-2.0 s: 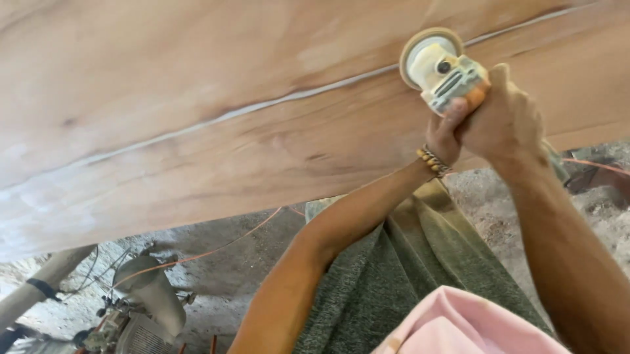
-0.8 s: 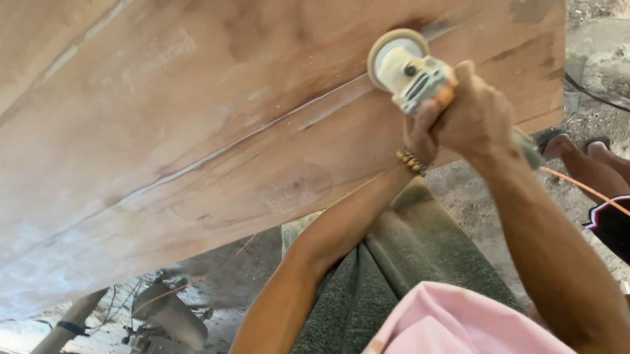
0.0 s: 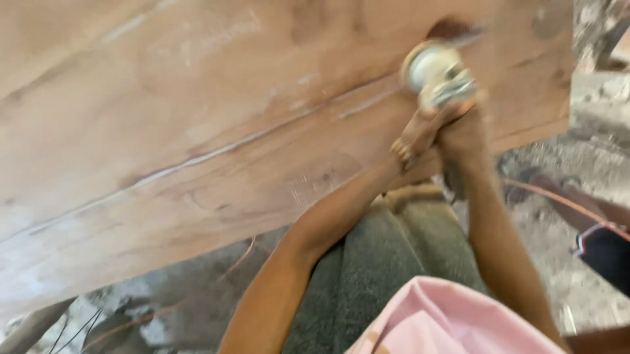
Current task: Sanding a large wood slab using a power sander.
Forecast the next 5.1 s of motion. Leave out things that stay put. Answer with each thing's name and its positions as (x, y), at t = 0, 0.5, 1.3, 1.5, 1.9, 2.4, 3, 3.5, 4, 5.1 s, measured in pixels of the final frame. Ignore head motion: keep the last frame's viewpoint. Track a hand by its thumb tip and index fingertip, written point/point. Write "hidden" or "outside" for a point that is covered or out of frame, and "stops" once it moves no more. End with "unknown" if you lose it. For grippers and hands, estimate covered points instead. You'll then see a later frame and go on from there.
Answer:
orange and gray angle grinder with sanding disc: (450, 96) (417, 95) (406, 110) (468, 78) (488, 67) (430, 77) (416, 72) (525, 31) (423, 94) (492, 70)
left hand: (454, 104)/(458, 97) (435, 106)/(430, 91) (434, 113)/(429, 98) (483, 94)/(481, 82) (524, 71)/(514, 74) (451, 83)/(447, 65) (446, 84)/(435, 73) (536, 44)/(531, 36) (457, 95)/(449, 77) (511, 83)/(505, 71)
right hand: (429, 108)/(444, 101) (422, 105)/(438, 91) (416, 120)/(432, 97) (475, 93)/(493, 81) (492, 81)/(511, 66) (451, 77)/(458, 64) (413, 99)/(432, 80) (501, 53)/(531, 45) (441, 95)/(462, 76) (488, 89)/(517, 72)

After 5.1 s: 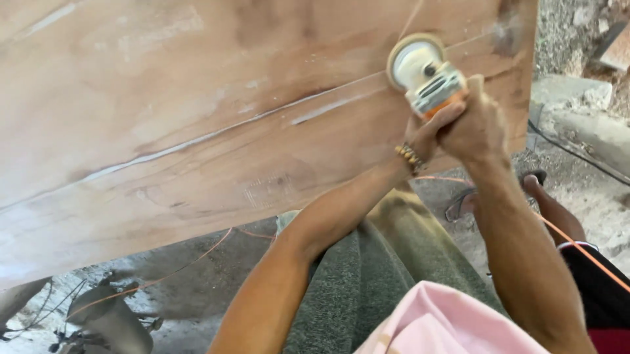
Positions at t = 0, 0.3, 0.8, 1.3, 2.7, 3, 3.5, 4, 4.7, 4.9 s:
orange and gray angle grinder with sanding disc: (439, 95) (495, 90) (313, 145) (299, 164) (343, 211) (441, 178) (501, 170) (510, 26) (510, 12) (515, 64)
left hand: (454, 112)/(453, 97) (517, 102)/(511, 92) (387, 150)/(385, 125) (324, 173)/(327, 152) (354, 226)/(357, 205) (462, 191)/(461, 177) (533, 185)/(517, 164) (531, 52)/(508, 61) (520, 51)/(501, 53) (523, 85)/(510, 72)
right hand: (435, 115)/(462, 100) (490, 101)/(515, 92) (336, 154)/(351, 133) (311, 173)/(321, 157) (347, 222)/(361, 211) (439, 191)/(464, 177) (489, 176)/(510, 169) (492, 63)/(522, 51) (481, 56)/(492, 56) (491, 56)/(521, 44)

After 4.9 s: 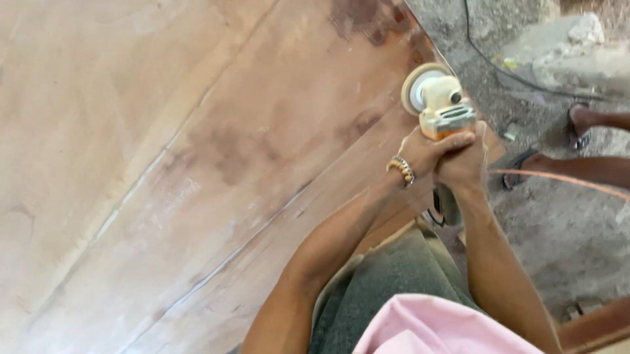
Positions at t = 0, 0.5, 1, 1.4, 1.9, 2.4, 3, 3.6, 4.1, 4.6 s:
orange and gray angle grinder with sanding disc: (449, 121) (445, 144) (411, 74) (458, 158) (374, 134) (195, 213) (395, 3) (467, 161) (417, 52) (384, 3)
left hand: (465, 134)/(454, 116) (462, 156)/(450, 146) (427, 93)/(422, 99) (473, 175)/(456, 169) (384, 152)/(386, 138) (211, 208)/(214, 186) outside (491, 159)/(473, 140) (421, 33)/(407, 24) outside
right hand: (423, 129)/(443, 109) (418, 173)/(429, 157) (397, 102)/(424, 92) (433, 165)/(447, 152) (362, 172)/(366, 161) (211, 212)/(211, 192) (401, 35)/outside (491, 156)/(484, 141) (430, 50)/(413, 32) (418, 10)/(386, 8)

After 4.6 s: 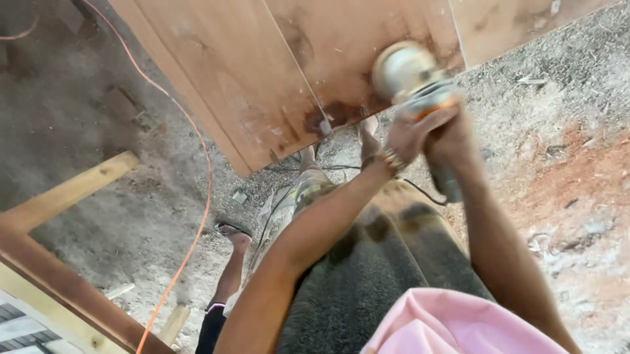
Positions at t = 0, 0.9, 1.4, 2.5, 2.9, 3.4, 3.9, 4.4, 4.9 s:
orange and gray angle grinder with sanding disc: (429, 99) (467, 76) (459, 70) (459, 80) (379, 131) (474, 58) (366, 108) (445, 62) (372, 100)
left hand: (446, 111)/(443, 104) (480, 87)/(476, 83) (475, 90)/(478, 80) (479, 87)/(483, 81) (398, 136)/(404, 122) (492, 71)/(492, 69) (386, 115)/(388, 99) (469, 66)/(475, 63) (398, 104)/(403, 89)
right hand: (413, 125)/(425, 100) (440, 92)/(464, 74) (456, 90)/(477, 79) (449, 97)/(480, 79) (385, 141)/(400, 126) (461, 71)/(487, 60) (378, 121)/(392, 105) (440, 72)/(467, 48) (386, 111)/(402, 95)

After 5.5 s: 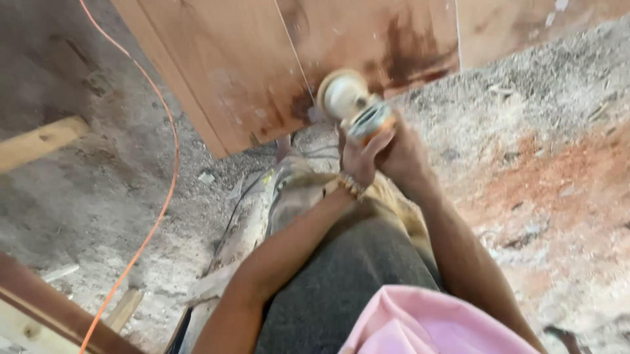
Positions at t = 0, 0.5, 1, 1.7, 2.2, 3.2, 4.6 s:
orange and gray angle grinder with sanding disc: (369, 121) (447, 117) (428, 126) (337, 142) (507, 78) (510, 77) (363, 123)
left hand: (393, 132)/(394, 120) (461, 132)/(463, 125) (442, 137)/(446, 130) (361, 154)/(364, 138) (516, 94)/(511, 91) (508, 113)/(510, 100) (382, 135)/(384, 123)
right hand: (369, 141)/(381, 114) (439, 130)/(463, 121) (432, 135)/(448, 129) (348, 158)/(363, 143) (485, 95)/(511, 90) (491, 93)/(510, 90) (368, 141)/(385, 120)

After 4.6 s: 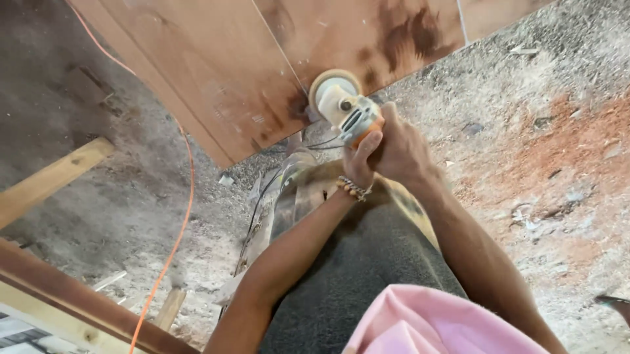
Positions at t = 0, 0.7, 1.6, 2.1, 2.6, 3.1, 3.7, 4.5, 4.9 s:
orange and gray angle grinder with sanding disc: (360, 121) (475, 64) (446, 63) (354, 97) (492, 25) (468, 20) (511, 43) (489, 78) (491, 52)
left hand: (382, 131)/(384, 117) (509, 74)/(503, 67) (461, 77)/(464, 66) (436, 81)/(442, 65) (508, 48)/(503, 44) (493, 36)/(496, 27) (520, 66)/(517, 61) (525, 89)/(524, 88) (530, 58)/(529, 57)
right hand: (367, 139)/(384, 115) (481, 67)/(508, 54) (441, 78)/(466, 59) (375, 100)/(387, 87) (488, 33)/(486, 27) (476, 25)/(488, 16) (491, 57)/(503, 52) (496, 85)/(521, 74) (498, 66)/(523, 42)

